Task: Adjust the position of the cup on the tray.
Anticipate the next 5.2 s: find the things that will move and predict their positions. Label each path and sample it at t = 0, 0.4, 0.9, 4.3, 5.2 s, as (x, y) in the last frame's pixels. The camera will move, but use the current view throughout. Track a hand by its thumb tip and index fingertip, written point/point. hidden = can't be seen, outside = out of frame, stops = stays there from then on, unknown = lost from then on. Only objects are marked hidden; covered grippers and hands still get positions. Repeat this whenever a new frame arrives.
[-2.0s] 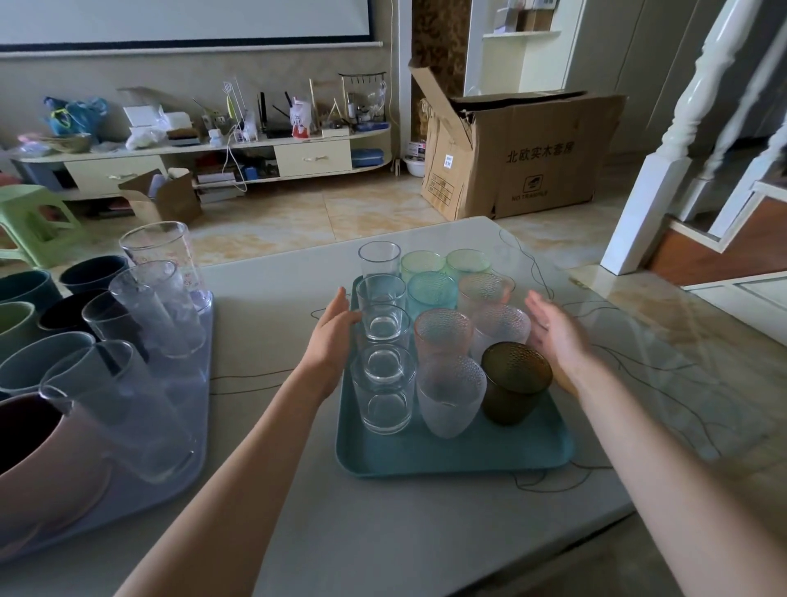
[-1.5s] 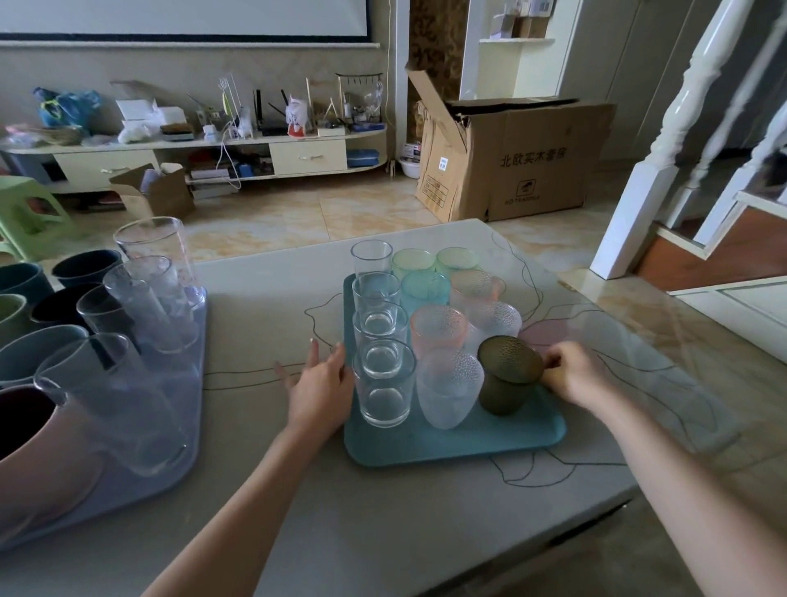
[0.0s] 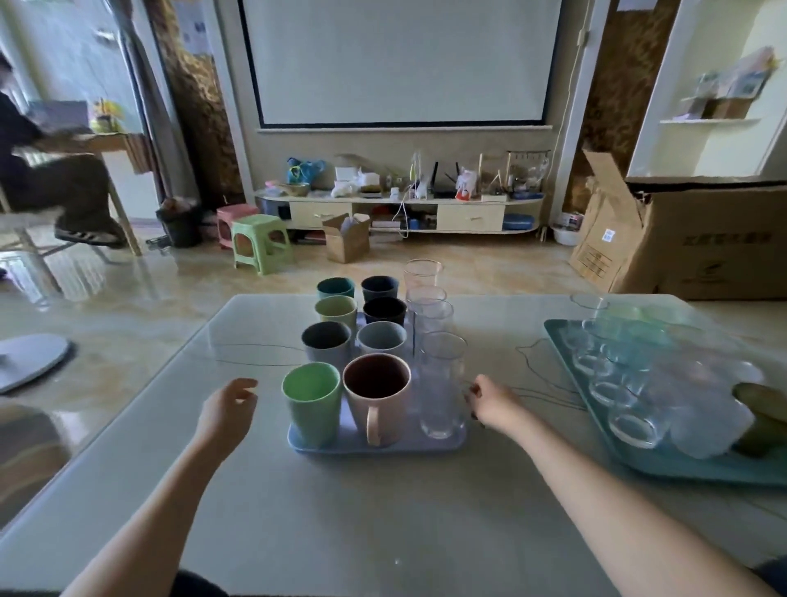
lavender tray: (381, 384) (381, 387) (408, 398) (425, 403) (425, 401)
bright green cup: (312, 401) (312, 401) (312, 401) (312, 401) (371, 406)
tall clear glass: (440, 384) (440, 384) (440, 384) (440, 384) (496, 404)
left hand: (252, 397)/(256, 384) (287, 419)/(292, 424) (326, 426)/(323, 425) (342, 358)/(353, 357) (390, 452)/(375, 399)
right hand: (467, 390)/(468, 398) (454, 403)/(455, 409) (486, 420)/(484, 425) (534, 378)/(515, 369) (481, 438)/(512, 398)

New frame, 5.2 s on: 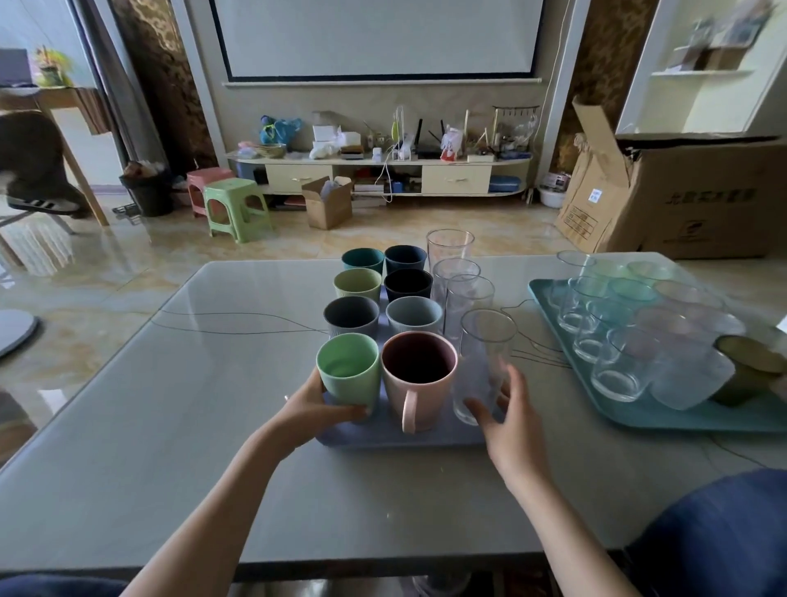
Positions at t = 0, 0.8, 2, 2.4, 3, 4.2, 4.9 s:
tall clear glass: (481, 366) (478, 346) stops
left hand: (372, 418)/(355, 365) (367, 420)/(350, 373) (268, 373)/(288, 345) (338, 302)/(334, 312) (324, 320)/(335, 319) (329, 288)/(336, 287) (325, 257)/(328, 278)
right hand: (465, 400)/(497, 359) (436, 411)/(426, 374) (445, 353)/(425, 341) (391, 321)/(404, 334) (393, 318)/(396, 334) (398, 287)/(396, 283) (399, 254)/(396, 256)

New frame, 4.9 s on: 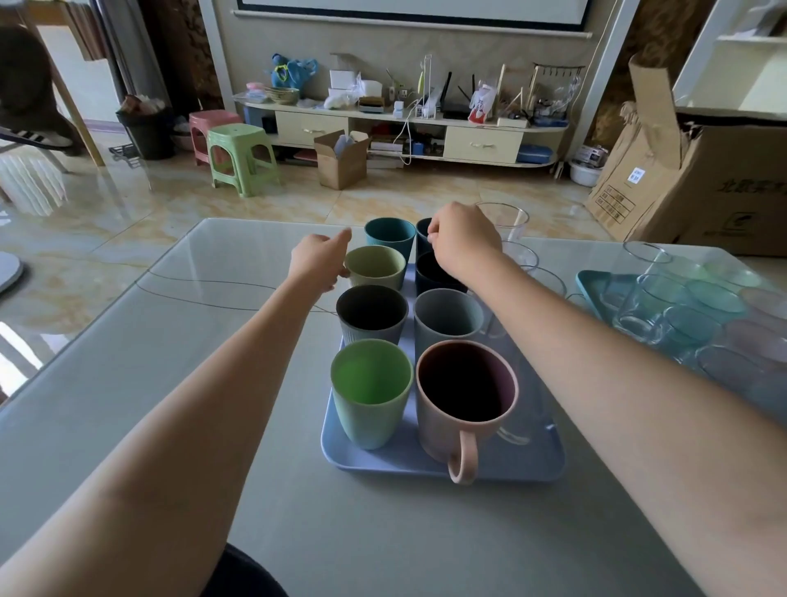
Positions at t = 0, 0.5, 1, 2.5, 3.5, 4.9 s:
tall clear glass: (541, 375) (541, 375) (541, 375) (556, 392) (542, 387) (542, 387)
left hand: (347, 227)/(348, 254) (369, 228)/(363, 238) (357, 229)/(361, 233) (359, 308)/(342, 327) (360, 311)/(345, 332) (358, 288)/(354, 336)
right hand: (440, 232)/(435, 233) (438, 245)/(437, 237) (425, 249)/(430, 238) (543, 379)/(561, 314) (569, 307)/(537, 293) (526, 229)/(516, 231)

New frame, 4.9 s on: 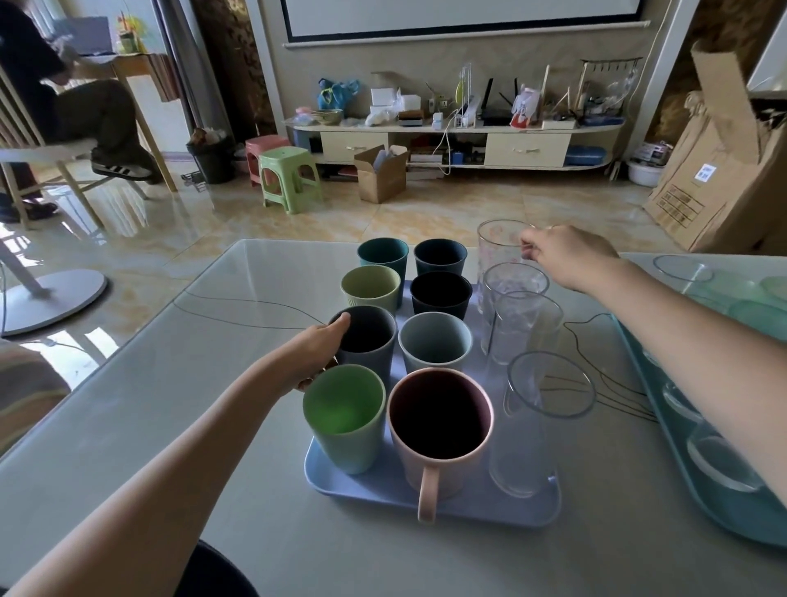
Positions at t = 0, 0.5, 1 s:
left hand: (349, 311)/(347, 358) (342, 314)/(346, 354) (321, 383)/(325, 391)
right hand: (532, 247)/(524, 249) (579, 336)/(584, 325) (545, 450)/(554, 471)

